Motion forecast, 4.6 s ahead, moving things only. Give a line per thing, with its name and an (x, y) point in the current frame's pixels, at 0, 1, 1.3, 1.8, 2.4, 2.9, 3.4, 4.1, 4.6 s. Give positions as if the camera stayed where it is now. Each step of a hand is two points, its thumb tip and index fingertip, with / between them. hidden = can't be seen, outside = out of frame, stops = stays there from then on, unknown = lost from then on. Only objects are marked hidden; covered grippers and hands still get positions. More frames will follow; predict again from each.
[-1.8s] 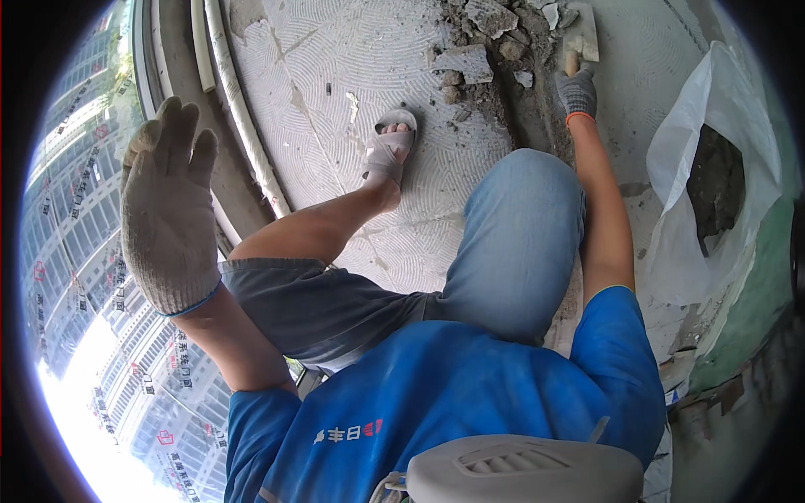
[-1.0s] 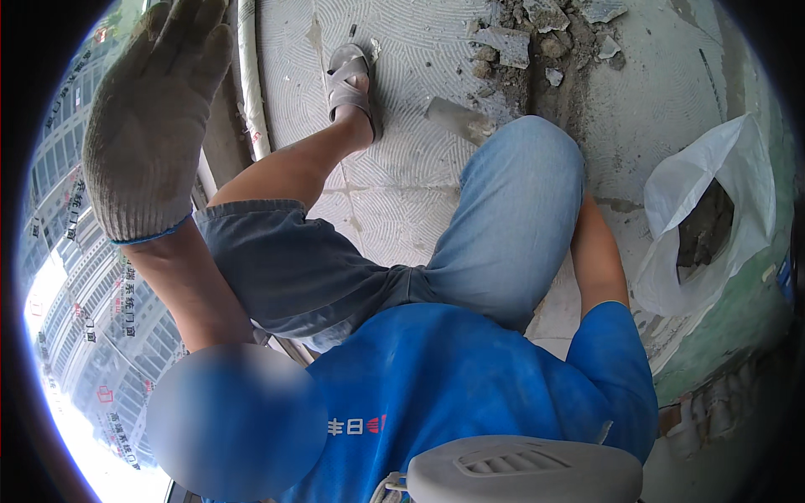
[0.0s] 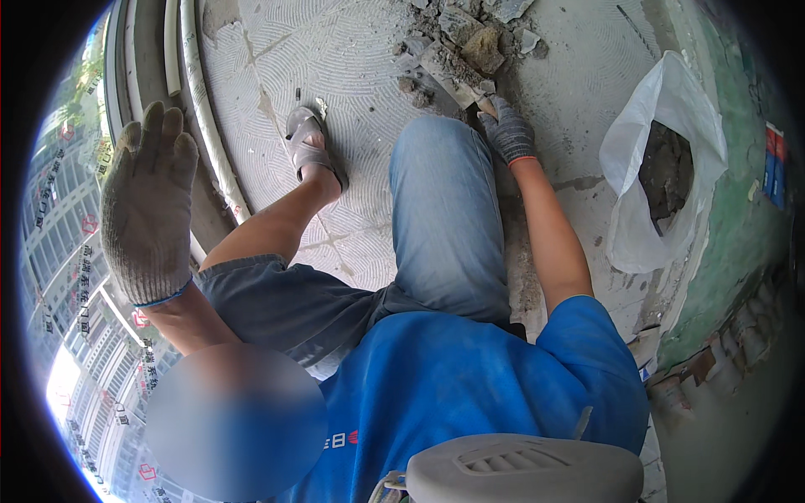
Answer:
metal trowel with wooden handle: (463, 82) (637, 217) (532, 149) (485, 109) (490, 82) (493, 98) (559, 158) (676, 207) (712, 207)
left hand: (120, 159)/(142, 120) (163, 88)/(195, 58) (163, 118)/(204, 75) (150, 191)/(166, 158) (137, 203)/(150, 176) (143, 166)/(167, 125) (156, 123)/(182, 92) (210, 60)/(228, 42) (626, 124)/(605, 111)
right hand: (481, 113)/(493, 99) (652, 272)/(635, 260) (540, 200)/(548, 191) (483, 132)/(495, 129) (485, 95)/(496, 90) (494, 114)/(506, 104) (556, 184)/(568, 174) (683, 228)/(674, 222) (724, 233)/(715, 222)

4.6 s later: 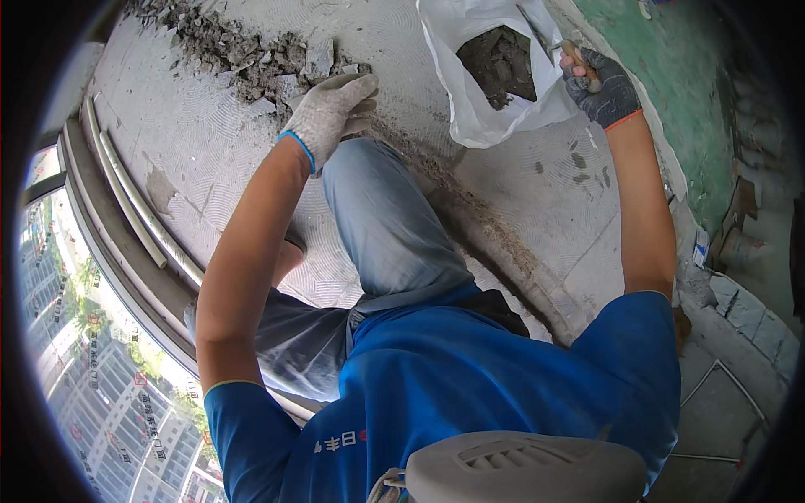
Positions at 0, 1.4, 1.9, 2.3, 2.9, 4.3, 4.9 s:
metal trowel with wooden handle: (548, 44) (404, 148) (407, 178) (391, 167) (357, 145) (382, 184) (401, 152)
white woven sack: (497, 69) (464, 69) (463, 86) stops
left hand: (368, 78)/(373, 82) (402, 59)/(407, 65) (249, 2)/(258, 4) outside/(257, 0) (239, 4)/(253, 6) outside outside
right hand: (580, 49)/(567, 51) (420, 188)/(434, 187) (427, 197)/(432, 202) (411, 186)/(414, 178) (348, 146)/(364, 142) (373, 214)/(394, 208) (435, 161)/(437, 181)

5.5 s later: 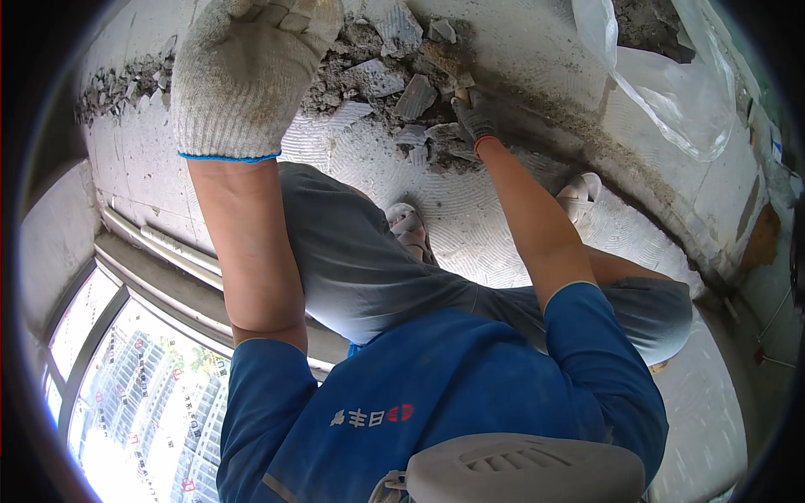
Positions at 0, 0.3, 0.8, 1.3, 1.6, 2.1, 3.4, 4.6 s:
metal trowel with wooden handle: (455, 75) (473, 78) (505, 135) (641, 146) (658, 146) (520, 96) (522, 143) (490, 173)
right hand: (455, 96)/(465, 94) (471, 101)/(479, 93) (519, 165)/(531, 142) (676, 211)/(661, 206) (704, 201)/(686, 202) (523, 127)/(533, 125) (552, 171)/(549, 169) (524, 164)/(525, 158)

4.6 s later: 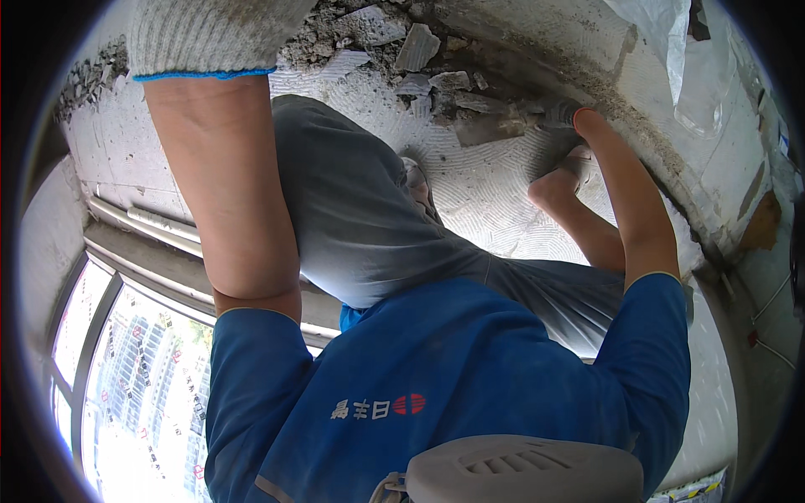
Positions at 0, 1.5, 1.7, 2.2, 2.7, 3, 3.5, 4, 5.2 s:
metal trowel with wooden handle: (497, 127) (737, 103) (740, 84) (712, 22) (547, 7) outside outside (530, 52) (706, 49)
white woven sack: (679, 57) (679, 57) (679, 57) (679, 57) (679, 57) (679, 57) (679, 57) (679, 57) (686, 30)
right hand: (534, 120)/(534, 114) (754, 170)/(747, 160) (761, 143)/(751, 141) unknown

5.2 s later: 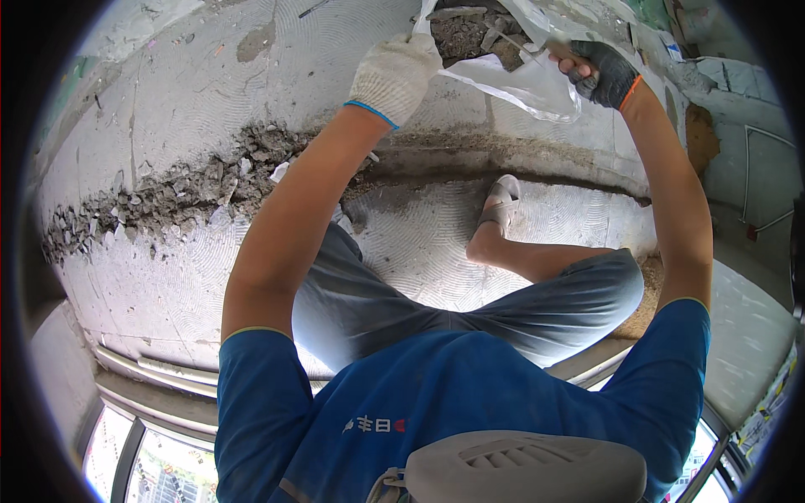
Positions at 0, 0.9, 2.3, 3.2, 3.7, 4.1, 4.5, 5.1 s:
metal trowel with wooden handle: (528, 50) (436, 163) (394, 184) (527, 56) (493, 131) (408, 160) (354, 163) (339, 168)
white woven sack: (497, 53) (478, 52) stops
ridged gray tile fragment: hidden hidden (344, 159) (344, 159) (344, 159) (344, 159) (331, 163) (319, 167)
left hand: (417, 67)/(418, 62) (384, 72)/(375, 27) (277, 91)/(254, 63) (314, 79)/(297, 52) (278, 71)/(254, 47) (236, 112)/(208, 100) (223, 135)/(189, 128) (218, 158)/(187, 140)
right hand: (572, 44)/(559, 51) (473, 170)/(470, 159) (410, 186)/(411, 172) (565, 68)/(567, 83) (565, 137)/(556, 144) (442, 167)/(439, 151) (365, 170)/(367, 155) (348, 173)/(350, 160)

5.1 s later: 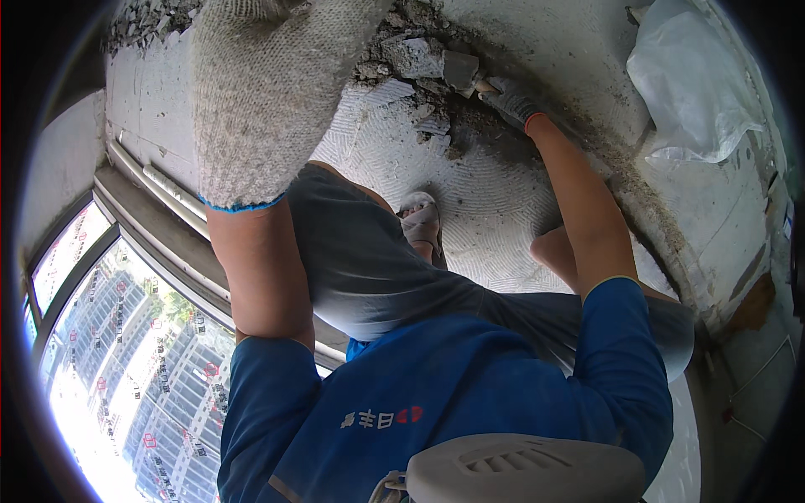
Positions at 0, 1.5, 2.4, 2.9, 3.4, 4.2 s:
metal trowel with wooden handle: (470, 83) (595, 201) (612, 217) (604, 218) (625, 226) (701, 136)
white woven sack: (692, 86) (692, 86) (719, 159) (732, 172) (684, 119) (707, 117)
ridged gray tile fragment: (459, 69) (623, 207) (647, 237) (637, 236) (654, 251) hidden
left hand: outside (781, 214)/(784, 201) (767, 156)/(755, 129) (730, 174)/(748, 125) (656, 104)/(639, 87) (678, 108)/(658, 92)
right hand: (478, 94)/(486, 83) (607, 235)/(612, 208) (621, 257)/(624, 239) (615, 258)/(618, 243) (632, 276)/(637, 258) (700, 143)/(691, 160)

